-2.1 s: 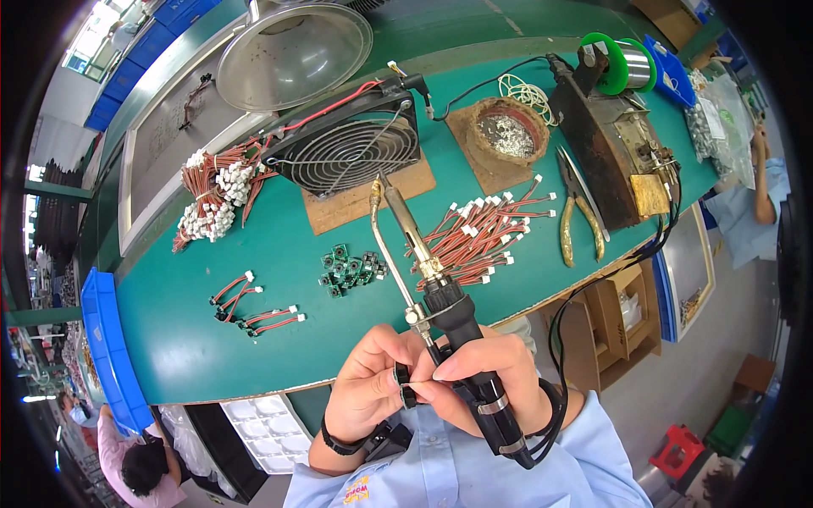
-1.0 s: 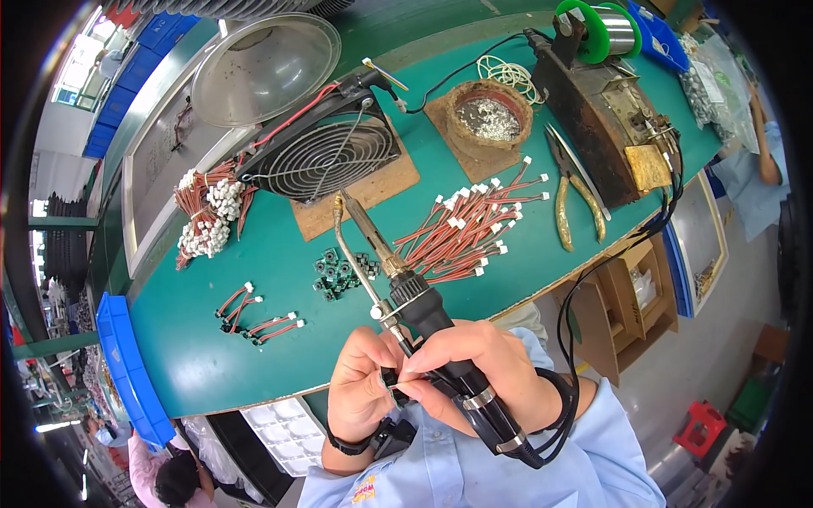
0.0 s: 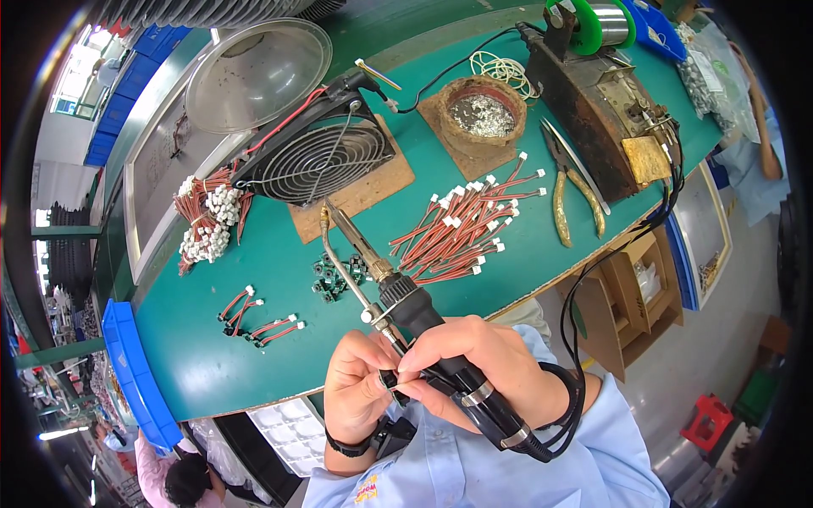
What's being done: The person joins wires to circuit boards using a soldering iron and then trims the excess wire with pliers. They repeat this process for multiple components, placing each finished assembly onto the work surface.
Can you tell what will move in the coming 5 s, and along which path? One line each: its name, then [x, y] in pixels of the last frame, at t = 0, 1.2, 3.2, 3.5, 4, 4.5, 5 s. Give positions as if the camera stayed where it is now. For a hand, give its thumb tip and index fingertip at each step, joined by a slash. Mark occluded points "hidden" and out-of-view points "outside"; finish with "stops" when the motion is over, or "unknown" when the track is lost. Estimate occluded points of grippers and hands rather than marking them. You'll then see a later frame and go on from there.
black soldering iron with solder feed tube: [420, 324] [415, 333] [461, 294] [480, 273] [487, 360] stops
small green circuit board pair: [393, 386] [383, 385] [407, 374] [399, 364] [368, 311] stops
red and black wire with white connector: [406, 382] hidden [427, 356] [433, 341] [388, 273] stops
left hand: [379, 376]/[378, 361] [376, 378]/[375, 362] [397, 374]/[392, 356] [387, 361]/[384, 345] [367, 317]/[351, 305] [370, 321]/[350, 307] unknown
right hand: [403, 390]/[411, 360] [408, 395]/[404, 372] [436, 344]/[441, 317] [444, 339]/[458, 298] [487, 402]/[491, 363] [481, 398]/[473, 369] [483, 397]/[476, 368]

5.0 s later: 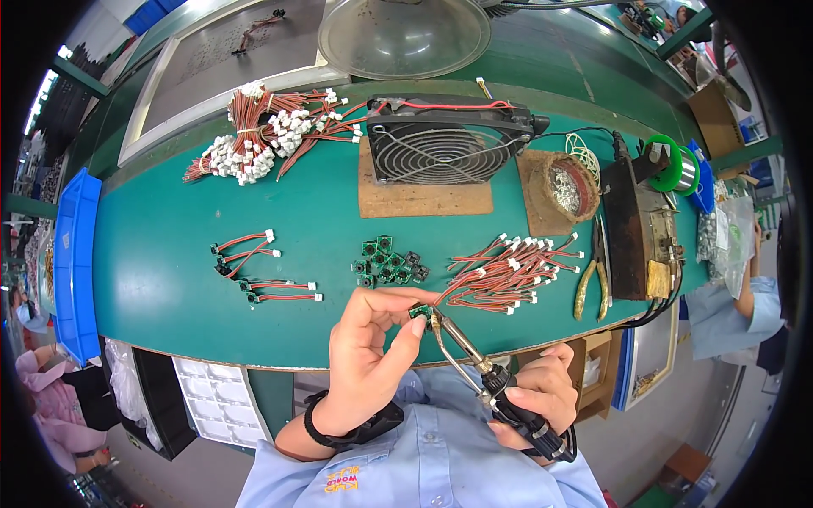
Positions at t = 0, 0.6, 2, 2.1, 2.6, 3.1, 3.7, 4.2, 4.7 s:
black soldering iron with solder feed tube: [502, 389] [500, 391] [514, 407] [510, 407] [517, 400] [582, 292] [551, 275] [599, 305] [526, 321]
small green circuit board pair: [419, 314] [420, 315] [416, 340] [418, 341] [421, 340] [403, 348] [390, 351] [404, 355] [434, 359]
red and black wire with white connector: [454, 282] [454, 281] [457, 327] [456, 326] [456, 322] [451, 333] [433, 334] [441, 336] [463, 343]
red and black wire with white connector: hidden hidden hidden hidden hidden hidden hidden [557, 315] [482, 360]
right hand: [484, 420]/[503, 393] [477, 428]/[502, 396] [502, 447]/[519, 414] [496, 445]/[512, 414] [503, 429]/[523, 395] [565, 284]/[590, 256] [523, 283]/[534, 272] [543, 322]/[594, 310] [475, 366]/[516, 334]

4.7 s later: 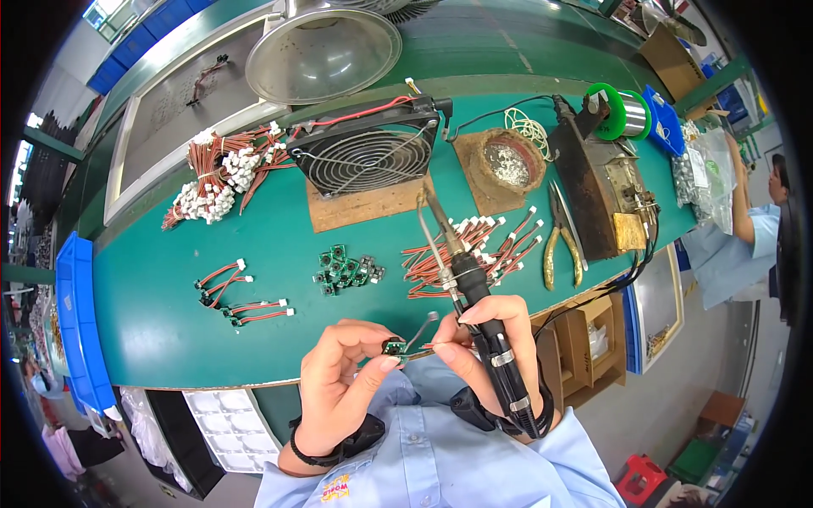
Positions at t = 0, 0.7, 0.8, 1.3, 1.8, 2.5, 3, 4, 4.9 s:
black soldering iron with solder feed tube: [478, 300] [446, 322] [445, 322] [437, 324] [438, 325] [432, 328] [434, 326] [423, 334] [492, 292]
small green circuit board pair: [395, 351] [388, 354] [389, 355] [384, 357] [385, 357] [382, 357] [381, 358] [384, 362] [379, 345]
red and black wire with white connector: [420, 331] [421, 340] [422, 340] [417, 343] [416, 343] [446, 318] [445, 315] [443, 323] [412, 312]
red and black wire with white connector: [440, 344] [417, 374] [418, 376] [411, 375] [410, 375] [404, 367] [405, 369] hidden [429, 338]
left hand: [391, 362]/[380, 338] [371, 349]/[383, 329] [373, 348]/[385, 330] [368, 349]/[379, 329] [370, 351]/[378, 330] [366, 355]/[372, 334] [368, 358]/[370, 337] [367, 356]/[368, 334] [366, 339]/[368, 322]
right hand: [437, 352]/[467, 313] [409, 374]/[432, 346] [406, 380]/[426, 355] [403, 379]/[419, 355] [405, 379]/[422, 354] [406, 377]/[421, 353] [402, 375]/[427, 353] [410, 386]/[411, 360] [445, 344]/[473, 312]

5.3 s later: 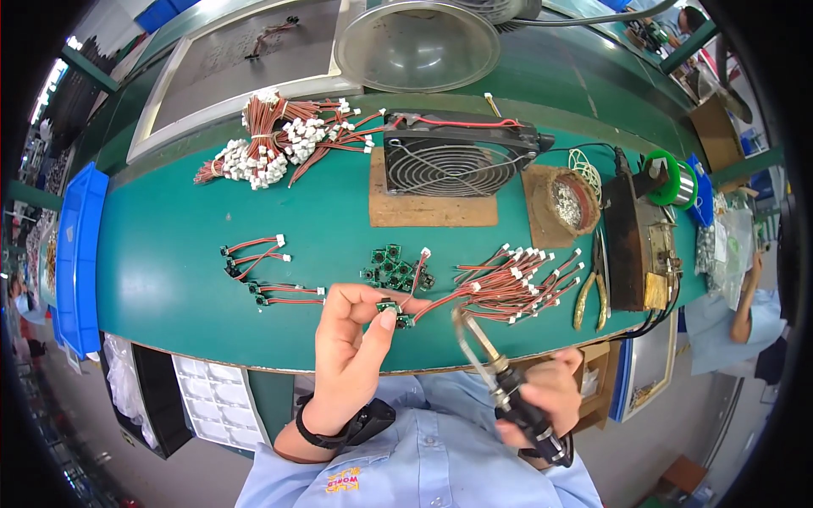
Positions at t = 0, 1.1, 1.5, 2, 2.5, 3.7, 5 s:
black soldering iron with solder feed tube: [511, 391] [496, 397] [492, 401] [491, 408] [543, 376] [490, 408] [552, 318]
small green circuit board pair: [396, 314] [409, 318] [406, 319] [409, 329] [398, 331] [400, 328] [235, 272]
red and black wire with white connector: [417, 278] [421, 283] [420, 284] [423, 291] [418, 291] [419, 288] [260, 273]
red and black wire with white connector: [443, 300] [450, 299] [449, 300] [452, 307] [452, 312] [450, 310] [260, 283]
left hand: [391, 313]/[388, 299] [404, 320]/[393, 307] [403, 321]/[391, 308] [406, 327]/[394, 316] [391, 322]/[387, 310] [393, 322]/[384, 309] [233, 287]/[221, 278]
right hand: [490, 420]/[530, 383] [476, 425]/[498, 398] [474, 425]/[493, 403] [471, 432]/[493, 412] [518, 393]/[552, 370] [473, 439]/[486, 421] [524, 330]/[532, 316]

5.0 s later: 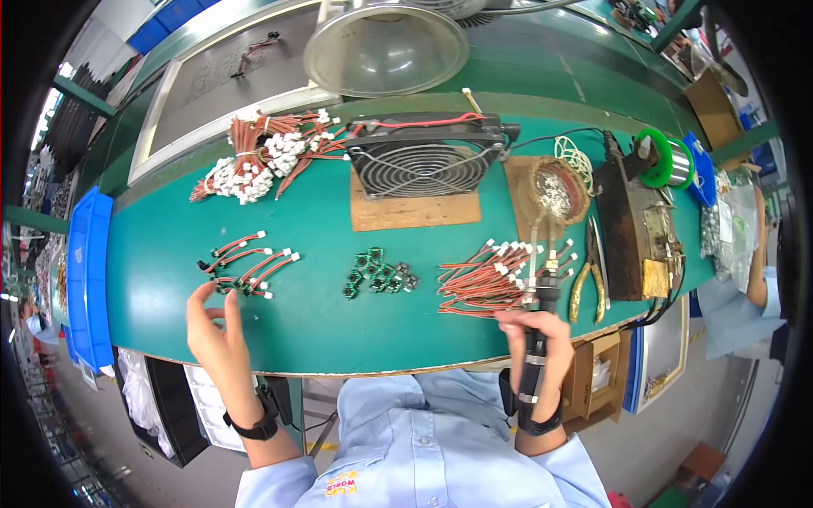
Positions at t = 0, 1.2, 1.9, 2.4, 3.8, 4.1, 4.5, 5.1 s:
black soldering iron with solder feed tube: [541, 314] [496, 336] [492, 343] [490, 343] [513, 324] [507, 326] [507, 336] [488, 348]
red and black wire with white connector: hidden [451, 365] [445, 375] [447, 379] [478, 356] [466, 370] [457, 391] [442, 400]
small green circuit board pair: hidden [354, 286] [354, 286] [354, 286] [379, 319] [412, 367] [437, 397] [428, 402]
left hand: [228, 300]/[217, 291] [436, 364]/[435, 360] [430, 380]/[429, 372] [425, 381]/[427, 378] [359, 328]/[352, 309] [401, 367]/[390, 349] [421, 387]/[418, 364] [405, 392]/[420, 371]
right hand: [513, 328]/[520, 313] [461, 370]/[473, 359] [467, 388]/[471, 362] [469, 394]/[474, 365] [473, 358]/[504, 339] [463, 374]/[500, 343] [452, 390]/[499, 367] [436, 404]/[477, 384]

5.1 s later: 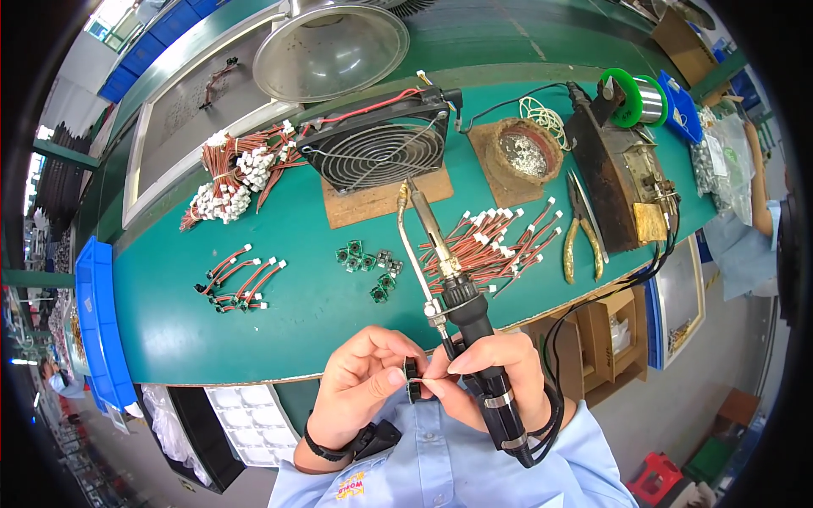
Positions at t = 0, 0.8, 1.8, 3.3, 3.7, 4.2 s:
black soldering iron with solder feed tube: [471, 319] [468, 323] [466, 322] [489, 296] [513, 337] [479, 368]
red and black wire with white connector: [432, 378] [434, 379] [434, 379] [443, 353] [409, 291] [414, 276]
small green circuit board pair: [413, 380] [418, 379] [421, 380] [424, 364] [377, 319] [370, 307]
left hand: [396, 375]/[410, 352] [397, 374]/[409, 351] [399, 379]/[405, 355] [414, 366]/[405, 352] [382, 324]/[368, 314] [379, 310]/[365, 304]
right hand: [431, 383]/[461, 356] [428, 383]/[455, 359] [423, 383]/[454, 354] [448, 353]/[472, 317] [493, 395]/[526, 330] [473, 402]/[477, 371]

